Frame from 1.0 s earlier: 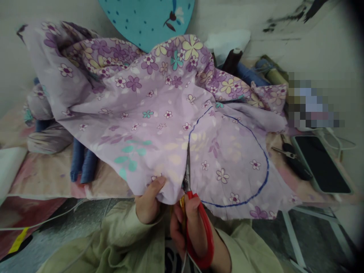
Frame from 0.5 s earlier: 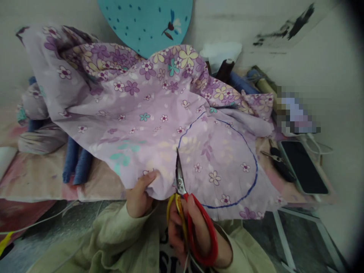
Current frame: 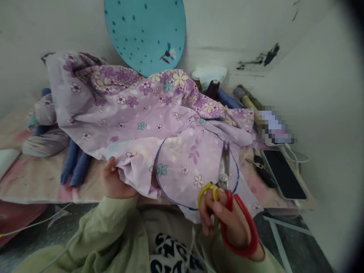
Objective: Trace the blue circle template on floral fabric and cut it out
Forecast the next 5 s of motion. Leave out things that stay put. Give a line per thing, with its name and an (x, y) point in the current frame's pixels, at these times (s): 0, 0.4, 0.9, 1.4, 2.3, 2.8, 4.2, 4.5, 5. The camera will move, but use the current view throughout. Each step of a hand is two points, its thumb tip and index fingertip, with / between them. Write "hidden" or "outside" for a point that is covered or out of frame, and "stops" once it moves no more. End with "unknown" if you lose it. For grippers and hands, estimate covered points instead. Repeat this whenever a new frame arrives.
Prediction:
purple floral fabric: (152, 130) (152, 135) (149, 134) (157, 134) (157, 129) (150, 119) (149, 136) (151, 131) (149, 129)
red and yellow scissors: (223, 193) (184, 184) (194, 181) (276, 187) (287, 167) hidden (290, 195) (272, 183) (228, 215)
left hand: (112, 157)/(124, 152) (109, 158)/(120, 150) (107, 165)/(117, 158) (153, 213)/(157, 219) (145, 42)/(154, 56) (194, 142)/(192, 133) (176, 161)/(184, 163) (178, 158)/(179, 155) (178, 157)/(176, 143)
right hand: (210, 205)/(211, 217) (173, 190)/(184, 168) (196, 184)/(189, 166) (256, 183)/(266, 190) (254, 165)/(270, 170) unknown

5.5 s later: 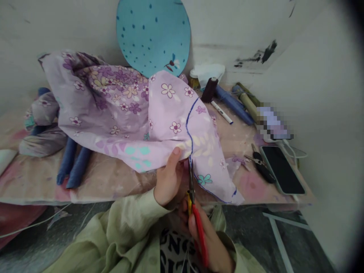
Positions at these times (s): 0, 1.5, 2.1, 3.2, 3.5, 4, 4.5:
purple floral fabric: (148, 124) (146, 125) (146, 126) (142, 127) stops
left hand: (175, 147)/(182, 144) (180, 165)/(179, 155) (174, 161)/(169, 152) (176, 168)/(170, 155) (177, 169)/(173, 158) (177, 170)/(170, 159) (177, 170)/(169, 158)
right hand: (190, 223)/(185, 200) (182, 212)/(176, 187) (182, 213)/(176, 188) (180, 216)/(176, 201) (179, 214)/(175, 210) (182, 215)/(175, 215) (183, 216)/(172, 211)

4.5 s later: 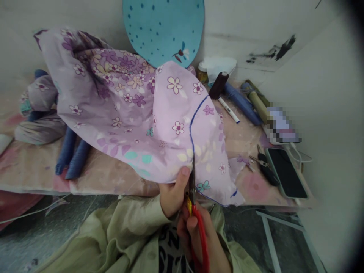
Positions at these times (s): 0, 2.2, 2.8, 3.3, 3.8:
left hand: (183, 168)/(174, 155) (179, 172)/(173, 159) (179, 173)/(176, 162) stops
right hand: (189, 216)/(175, 208) (190, 215)/(178, 208) (189, 214)/(182, 221) (192, 212)/(184, 214) (192, 213)/(182, 215)

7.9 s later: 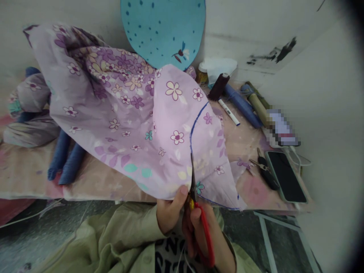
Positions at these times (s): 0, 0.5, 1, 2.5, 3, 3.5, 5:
purple floral fabric: (147, 126) (147, 127) (147, 128) (145, 125) (145, 124) (144, 127) (148, 114)
red and yellow scissors: (194, 202) (194, 200) (194, 199) (316, 122) (328, 117) hidden (244, 199)

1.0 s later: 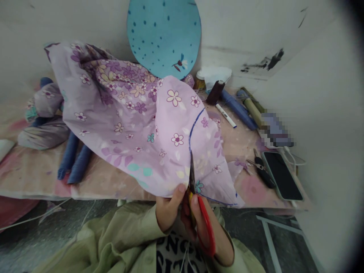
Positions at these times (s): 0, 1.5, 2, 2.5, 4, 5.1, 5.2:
purple floral fabric: (150, 130) (148, 128) (148, 127) (150, 128) (151, 117) (149, 119) (148, 119)
red and yellow scissors: (194, 195) (304, 124) (314, 119) hidden (240, 193) (208, 179) (205, 178)
left hand: (179, 184)/(179, 177) (176, 179)/(171, 174) (177, 182)/(178, 177) (171, 199)/(180, 197) (185, 133)/(174, 115) (176, 133)/(171, 126) (182, 140)/(170, 126)
right hand: (190, 200)/(185, 211) (298, 114)/(286, 132) (307, 110)/(292, 129) unknown

